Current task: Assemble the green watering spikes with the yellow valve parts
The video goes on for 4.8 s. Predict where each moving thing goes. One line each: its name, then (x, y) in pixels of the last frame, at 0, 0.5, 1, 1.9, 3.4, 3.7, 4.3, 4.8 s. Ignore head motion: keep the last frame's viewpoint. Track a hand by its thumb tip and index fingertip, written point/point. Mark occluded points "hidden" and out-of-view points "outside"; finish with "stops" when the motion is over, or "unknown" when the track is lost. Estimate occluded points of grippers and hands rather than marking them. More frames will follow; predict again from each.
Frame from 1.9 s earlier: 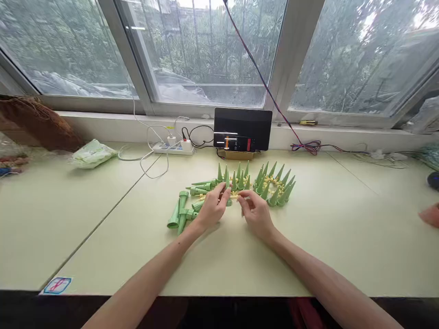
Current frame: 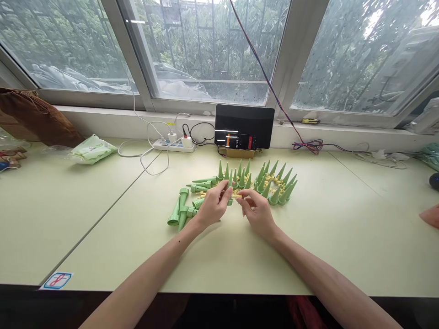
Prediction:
right hand: (239, 198)/(239, 198) (238, 198)/(238, 199) (240, 195)/(242, 208) (239, 196)/(239, 206) (239, 196)/(243, 211) (237, 198)/(237, 203) (238, 196)/(244, 211) (237, 198)/(240, 210)

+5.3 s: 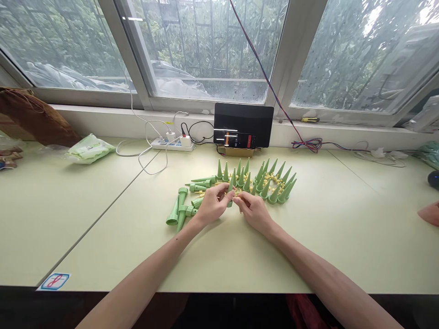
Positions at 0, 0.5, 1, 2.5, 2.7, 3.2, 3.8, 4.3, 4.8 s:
green watering spike: (231, 188) (232, 189) (233, 188) (202, 162) (205, 166) (209, 169) stops
small yellow valve: (237, 196) (238, 194) (238, 193) (208, 168) (211, 173) (214, 177) stops
green watering spike: (204, 179) (204, 179) (204, 179) (204, 179) (204, 179) (204, 179) (204, 179) (210, 183) (217, 179)
left hand: (235, 191)/(234, 196) (236, 192)/(234, 198) (235, 192)/(234, 197) (202, 164)/(204, 165) (207, 168)/(208, 168) (211, 172)/(211, 172) (217, 184)/(207, 186) (215, 185)/(212, 185) (218, 184)/(218, 180)
right hand: (235, 198)/(236, 206) (236, 195)/(242, 210) (237, 195)/(243, 211) (229, 207)/(239, 213) (227, 210)/(241, 216) (224, 213)/(242, 218) (226, 210)/(245, 215) stops

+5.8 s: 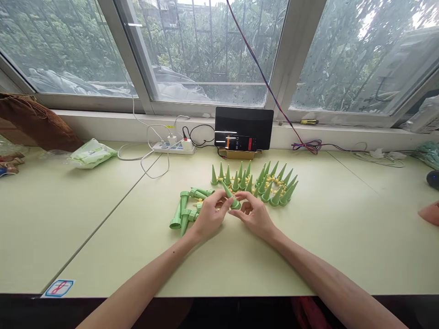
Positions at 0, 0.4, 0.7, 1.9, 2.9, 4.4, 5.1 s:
green watering spike: (230, 196) (219, 188) (216, 188) (223, 192) (227, 196) stops
left hand: (233, 199)/(229, 206) (223, 189)/(225, 190) (220, 188)/(220, 184) (226, 194)/(227, 186) (228, 200)/(231, 192) (228, 198)/(230, 190) (228, 196)/(228, 188)
right hand: (231, 210)/(234, 199) (236, 206)/(235, 197) (239, 202)/(231, 198) (239, 200)/(233, 200) (238, 202)/(233, 197) (239, 202)/(233, 201) (236, 206)/(230, 204)

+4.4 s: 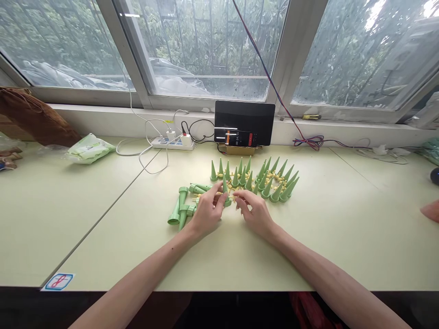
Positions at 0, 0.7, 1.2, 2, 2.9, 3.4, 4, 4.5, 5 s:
green watering spike: (225, 192) (225, 192) (228, 194) (228, 193) (227, 193) (230, 195) (230, 196) stops
left hand: (227, 194)/(229, 186) (227, 192)/(227, 184) (228, 198)/(230, 188) (229, 200)/(232, 191) (230, 198)/(229, 190) (229, 203)/(235, 193) (228, 190)/(227, 188) (232, 197)/(230, 189) (231, 200)/(229, 193)
right hand: (238, 198)/(232, 198) (235, 202)/(229, 200) (233, 204)/(232, 207) (234, 199)/(236, 203) (236, 200)/(232, 200) (237, 198)/(234, 201) stops

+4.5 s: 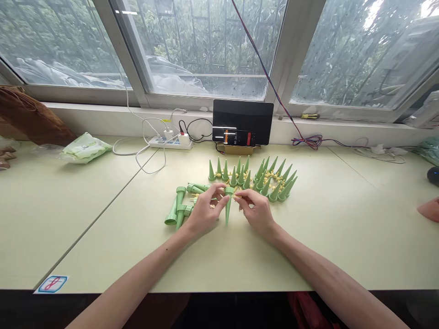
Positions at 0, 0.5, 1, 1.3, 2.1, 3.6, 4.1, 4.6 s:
green watering spike: (228, 202) (229, 199) (230, 195) (232, 192) (228, 198) stops
left hand: (230, 197)/(228, 189) (229, 200)/(228, 193) (227, 201)/(229, 198) (225, 192)/(224, 195) (226, 190)/(226, 207) (224, 192)/(223, 216) (231, 199)/(220, 217) (234, 204)/(228, 211)

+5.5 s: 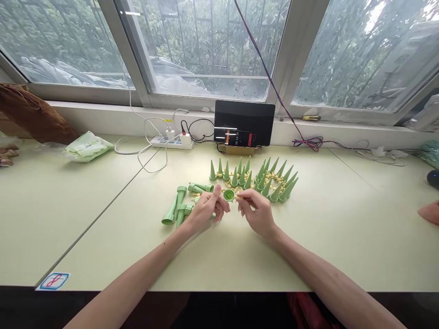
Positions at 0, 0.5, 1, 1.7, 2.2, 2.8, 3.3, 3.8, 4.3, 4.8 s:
green watering spike: (229, 196) (229, 200) (231, 197) (232, 198) (233, 195) (232, 203) (232, 205) (232, 200) (232, 198) (230, 194)
left hand: (222, 185)/(227, 214) (227, 191)/(232, 213) (233, 202)/(238, 209) (227, 201)/(240, 194) (223, 189)/(224, 205) (233, 199)/(222, 214) (235, 205)/(230, 203) (233, 205)/(230, 200) (228, 202)/(234, 193) (225, 189)/(225, 206)

